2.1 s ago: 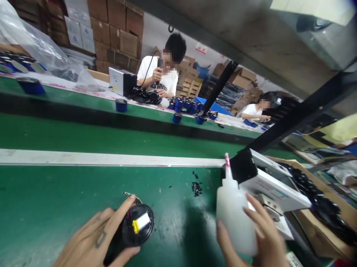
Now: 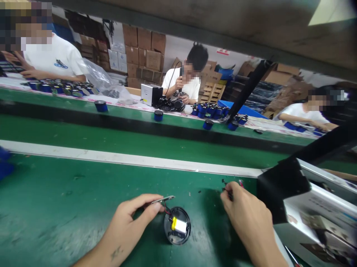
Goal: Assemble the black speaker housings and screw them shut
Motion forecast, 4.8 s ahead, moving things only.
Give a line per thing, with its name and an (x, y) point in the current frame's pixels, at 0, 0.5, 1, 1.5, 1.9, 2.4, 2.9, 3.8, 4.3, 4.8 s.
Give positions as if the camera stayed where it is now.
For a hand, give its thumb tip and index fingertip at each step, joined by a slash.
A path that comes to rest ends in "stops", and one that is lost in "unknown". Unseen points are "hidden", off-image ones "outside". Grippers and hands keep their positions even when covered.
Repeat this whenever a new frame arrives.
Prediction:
green circuit board with gray back: (162, 200) (160, 205) (159, 202) (163, 216) (158, 220) (161, 206) (173, 198) (178, 196) stops
small black plastic button: hidden hidden hidden hidden hidden (152, 193) (161, 202) hidden hidden (151, 197)
left hand: (158, 203)/(163, 202) (157, 204)/(163, 200) (156, 205)/(163, 201) (151, 207)/(162, 192) (153, 203)/(157, 200) (157, 193)/(159, 196) (157, 207)/(162, 205) (150, 204)/(158, 208) (151, 206)/(157, 211) (157, 194)/(158, 194)
right hand: (226, 192)/(225, 195) (224, 189)/(218, 187) (207, 198)/(196, 200) (150, 200)/(158, 199) (141, 195)/(166, 190) (172, 214)/(163, 211) (179, 197)/(173, 194) (184, 198)/(178, 196) stops

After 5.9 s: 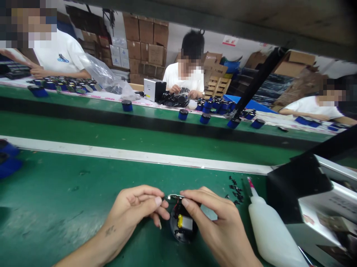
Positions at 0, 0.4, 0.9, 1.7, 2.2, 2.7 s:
green circuit board with gray back: (178, 197) (177, 198) (177, 199) (174, 198) (175, 200) (177, 208)
left hand: (165, 198)/(165, 198) (166, 200)/(165, 196) (160, 200)/(170, 201) (160, 199)/(167, 200) (168, 197)/(169, 199) (166, 204)/(175, 207)
right hand: (184, 199)/(177, 200) (184, 198)/(178, 200) (185, 198)/(177, 197) (185, 201)/(177, 201) (187, 202)/(176, 205) (190, 219)/(181, 216)

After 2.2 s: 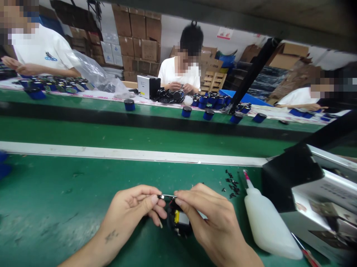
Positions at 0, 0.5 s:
green circuit board with gray back: (170, 197) (172, 205)
left hand: (163, 195)/(164, 196) (162, 202)/(170, 204)
right hand: (182, 198)/(171, 202) (185, 215)/(176, 212)

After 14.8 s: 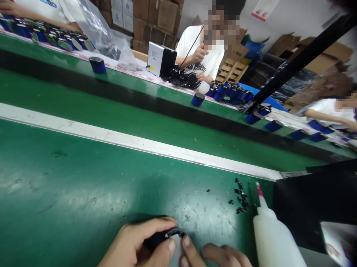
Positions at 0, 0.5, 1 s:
green circuit board with gray back: hidden (176, 259) (184, 256)

